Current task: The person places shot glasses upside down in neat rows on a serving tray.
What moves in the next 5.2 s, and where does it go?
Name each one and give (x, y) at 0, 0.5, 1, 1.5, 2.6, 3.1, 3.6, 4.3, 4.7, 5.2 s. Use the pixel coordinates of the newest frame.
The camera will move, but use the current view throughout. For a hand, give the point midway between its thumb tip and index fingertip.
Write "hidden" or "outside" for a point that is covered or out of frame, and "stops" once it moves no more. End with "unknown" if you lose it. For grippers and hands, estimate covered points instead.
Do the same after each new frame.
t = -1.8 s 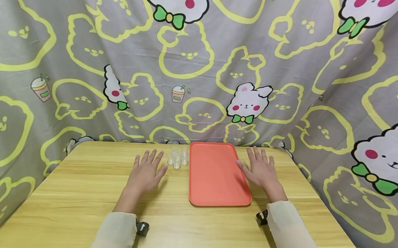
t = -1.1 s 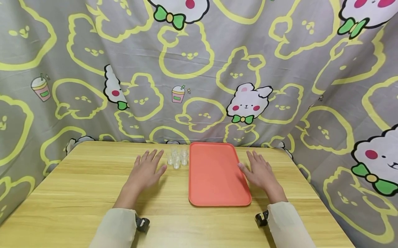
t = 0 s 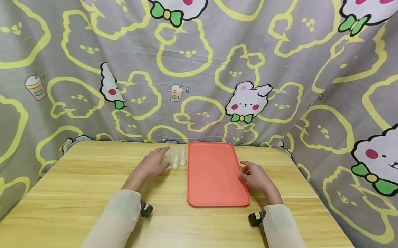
clear shot glass: (168, 158) (168, 158) (167, 157) (167, 158) (165, 157) (156, 149) (159, 137) (175, 129) (187, 127) (194, 129)
left hand: (169, 155) (169, 155) (169, 155) (169, 157) (167, 158) (157, 151) (159, 140) (177, 131) (188, 131) (197, 132)

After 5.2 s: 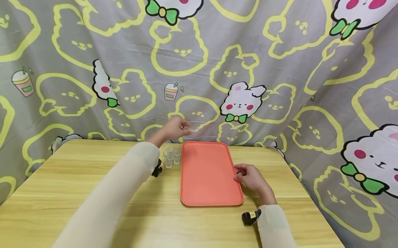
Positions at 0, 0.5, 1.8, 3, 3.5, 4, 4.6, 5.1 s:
clear shot glass: (189, 129) (199, 134) (217, 151) (219, 154) stops
left hand: (192, 131) (202, 136) (221, 152) (217, 144) (203, 134) (189, 132) (170, 134) (163, 139)

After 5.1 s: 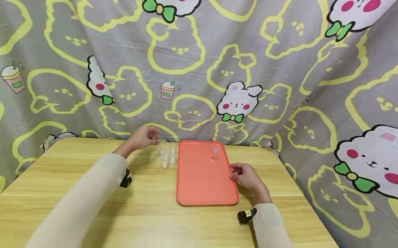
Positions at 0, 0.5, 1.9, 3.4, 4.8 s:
clear shot glass: (163, 149) (163, 149) (162, 149) (168, 130) (193, 133)
left hand: (159, 138) (159, 144) (162, 150) (169, 129) (197, 134)

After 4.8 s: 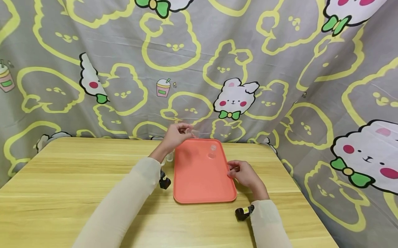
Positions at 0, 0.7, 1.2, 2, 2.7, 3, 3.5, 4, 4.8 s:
clear shot glass: (190, 132) (199, 141) (203, 148) (204, 151) stops
left hand: (194, 132) (203, 139) (207, 146) (208, 150) (207, 149) (206, 145) (201, 140) (191, 137) (173, 144)

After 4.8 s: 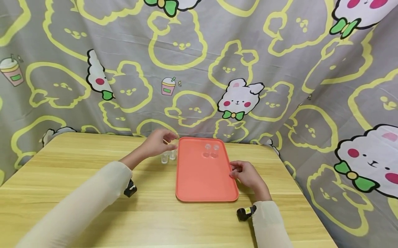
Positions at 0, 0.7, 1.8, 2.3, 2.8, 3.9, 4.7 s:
clear shot glass: (165, 158) (165, 158) (165, 158) (165, 159) (168, 161) (172, 159) (180, 146)
left hand: (177, 143) (162, 150) (162, 156) (164, 160) (168, 163) (173, 162) (184, 149)

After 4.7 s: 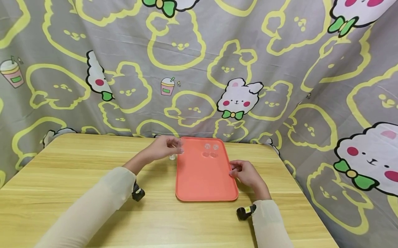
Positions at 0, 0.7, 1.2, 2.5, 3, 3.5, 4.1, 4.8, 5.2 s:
clear shot glass: (179, 146) (192, 136) (197, 136) (197, 140) (198, 147) stops
left hand: (183, 148) (196, 138) (197, 136) (199, 136) (201, 143) (200, 146) (199, 147) (200, 144) (199, 138)

